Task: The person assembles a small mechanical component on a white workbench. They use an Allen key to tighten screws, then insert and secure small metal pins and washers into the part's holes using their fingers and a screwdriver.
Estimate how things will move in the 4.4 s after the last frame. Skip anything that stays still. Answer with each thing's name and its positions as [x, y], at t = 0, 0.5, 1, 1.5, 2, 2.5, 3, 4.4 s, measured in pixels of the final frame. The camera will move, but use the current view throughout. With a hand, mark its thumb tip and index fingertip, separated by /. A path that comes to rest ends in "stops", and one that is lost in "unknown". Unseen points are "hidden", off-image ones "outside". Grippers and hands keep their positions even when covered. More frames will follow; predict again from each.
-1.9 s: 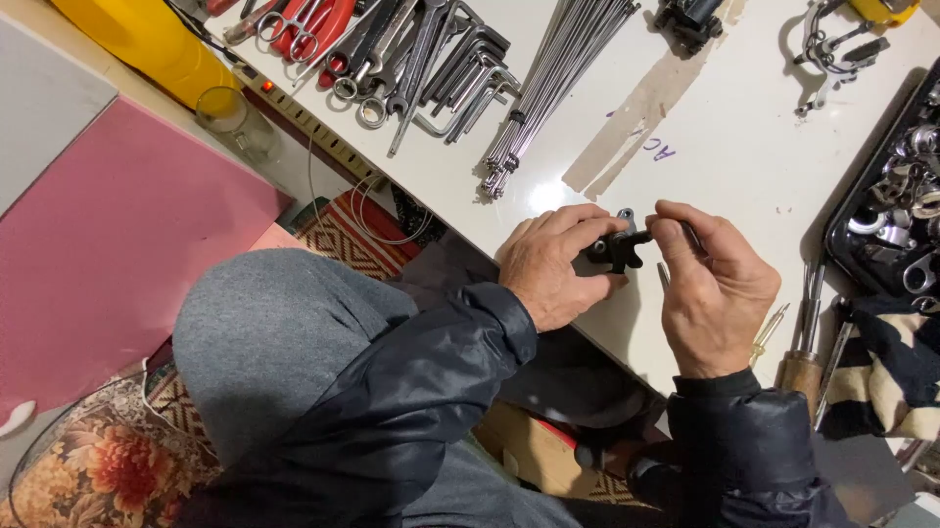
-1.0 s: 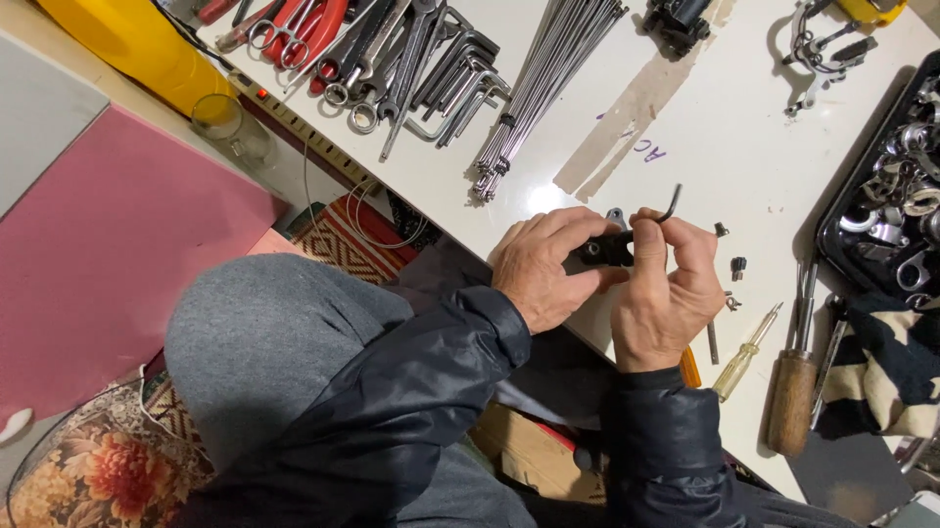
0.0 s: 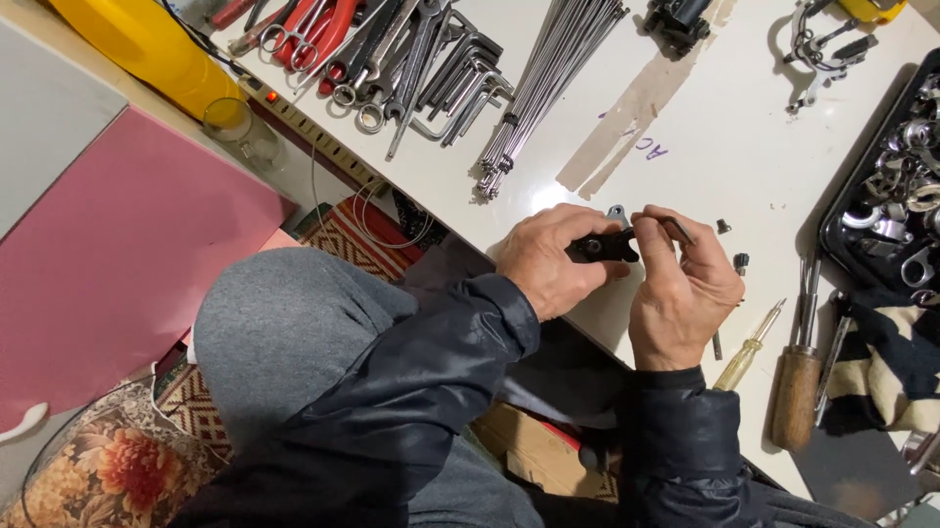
black Allen key: [668, 223] [672, 219] [662, 216] [664, 228] [677, 226] [660, 226] [675, 223] [693, 227]
right hand: [640, 220]/[649, 210] [635, 218]/[658, 219] [648, 221]/[646, 211] [648, 221]/[667, 216] [641, 223]/[664, 229] [649, 224]/[646, 217] [647, 224]/[655, 221] [661, 227]/[665, 212]

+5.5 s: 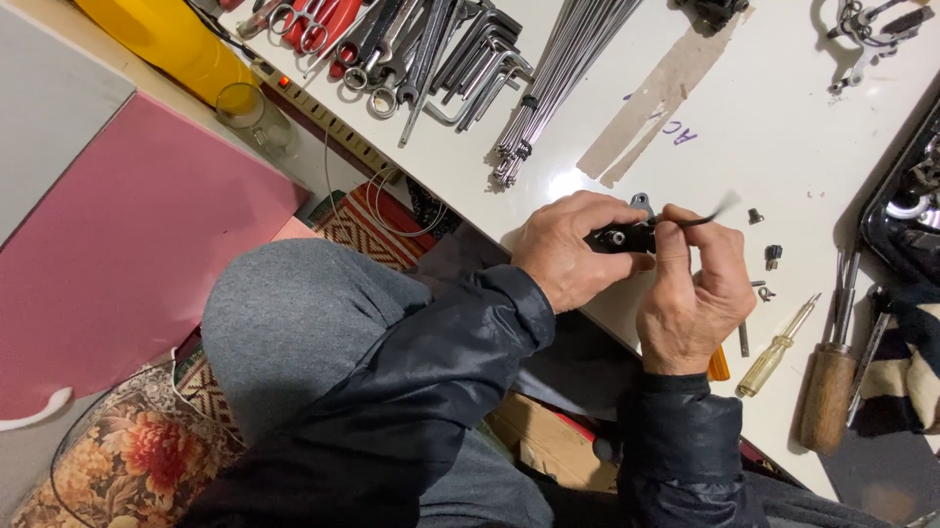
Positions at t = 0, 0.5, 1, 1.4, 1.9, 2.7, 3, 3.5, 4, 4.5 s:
black Allen key: [702, 220] [709, 225] [695, 225] [687, 215] [698, 211] [709, 217] [680, 222] [712, 214] [720, 221] [689, 228]
right hand: [666, 218]/[669, 209] [657, 219]/[675, 211] [666, 217]/[695, 216] [650, 222]/[671, 219] [661, 222]/[663, 217] [664, 223]/[678, 201] [652, 220]/[663, 217] [681, 215]/[695, 190] [692, 239]/[714, 225] [637, 243]/[648, 222]

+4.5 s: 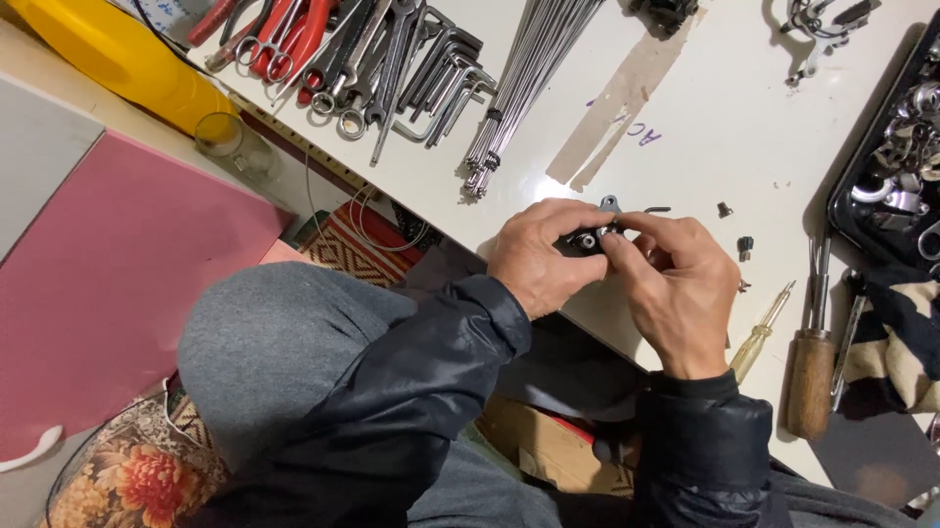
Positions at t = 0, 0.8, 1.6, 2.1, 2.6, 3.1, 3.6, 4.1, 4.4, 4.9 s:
right hand: [612, 239]/[622, 218] [651, 249]/[632, 234] [642, 247]/[620, 247] [668, 275]/[658, 272] [651, 272]/[650, 260] [617, 247]/[616, 259] [613, 247]/[621, 259] [618, 244]/[622, 254] [622, 247]/[623, 250] [648, 247]/[640, 248]

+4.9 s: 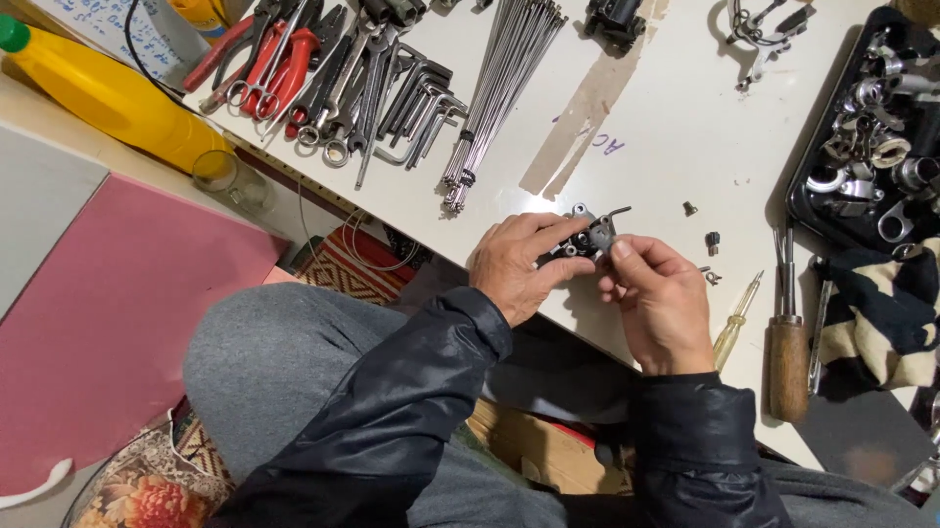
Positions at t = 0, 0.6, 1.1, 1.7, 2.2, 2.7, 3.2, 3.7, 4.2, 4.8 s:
black brake caliper body: [570, 241] [573, 240] [579, 240] [580, 240] [580, 242] [588, 249] [625, 289] [650, 292] [652, 252] [690, 250]
black caliper lever arm: [602, 241] [601, 283] [617, 277] [626, 290] stops
small round black piston cap: hidden hidden [584, 233] [592, 172] [591, 191] [585, 197] stops
left hand: [592, 269]/[586, 216] [592, 254]/[585, 219] [589, 242]/[585, 217] [585, 187]/[584, 166] [585, 189]/[580, 166] [561, 189]/[543, 199] [637, 258]/[638, 266] [676, 342]/[688, 258] [667, 226]/[660, 252] [704, 203]/[685, 250]
right hand: [620, 243]/[614, 245] [609, 288]/[611, 289] [615, 285]/[619, 286] [620, 289]/[635, 279] [583, 263]/[609, 219] [605, 273]/[611, 233] [665, 319]/[661, 265] [690, 326]/[694, 275] [728, 324]/[728, 312] [682, 312]/[685, 307]

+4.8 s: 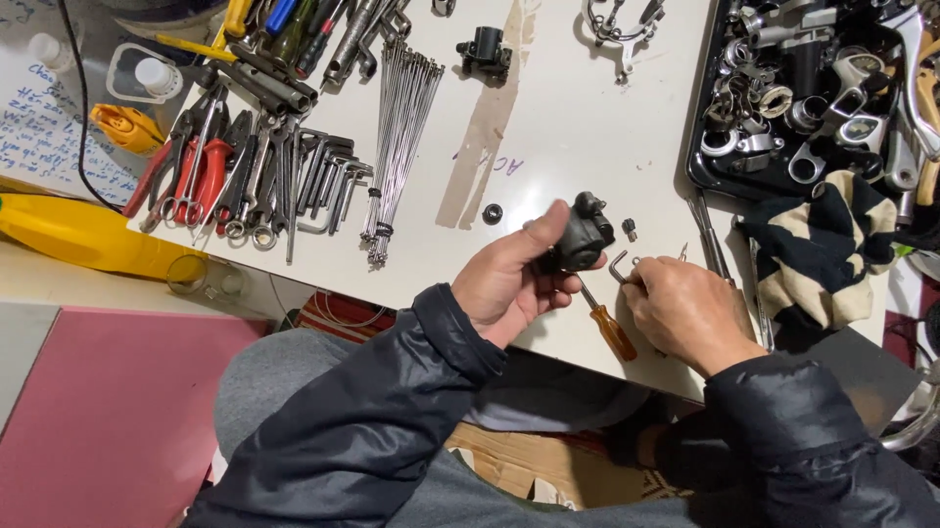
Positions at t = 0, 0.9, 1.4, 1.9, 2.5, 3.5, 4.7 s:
black brake caliper body: [579, 238] [572, 235] [560, 216] [570, 222] [592, 235] stops
left hand: [559, 197]/[576, 239] [596, 269]/[571, 223] [541, 208]/[545, 211] [555, 214]/[557, 218] [575, 234]/[575, 229] [584, 239]/[581, 232] [581, 251]/[579, 227]
right hand: [631, 293]/[637, 288] [660, 276]/[642, 253] [623, 289]/[605, 276] [636, 280]/[610, 264] [640, 277]/[609, 283] [624, 283]/[623, 275] [653, 286]/[619, 283]

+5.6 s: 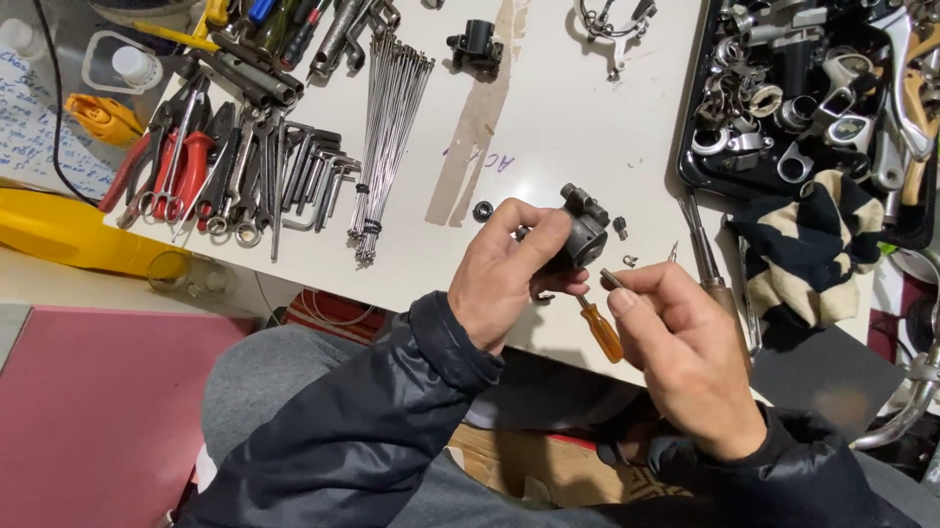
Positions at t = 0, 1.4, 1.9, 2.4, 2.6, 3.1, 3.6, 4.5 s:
black brake caliper body: [577, 232] [576, 237] [588, 244] [586, 241] [585, 243] [582, 245] [582, 248] [581, 253]
gray steel Allen key: [614, 283] [606, 280] [611, 277] [614, 286] [611, 291] [611, 281] [608, 282] [620, 303]
left hand: [557, 225]/[558, 232] [549, 221]/[561, 235] [575, 245]/[576, 230] [558, 230]/[574, 237] [559, 236]/[572, 233] [571, 243]/[569, 240] stops
right hand: [624, 304]/[608, 295] [619, 294]/[606, 297] [621, 286]/[614, 290] [634, 302]/[609, 283] [635, 306]/[587, 291] [620, 295]/[598, 310] [618, 293]/[613, 277] [613, 303]/[606, 304]

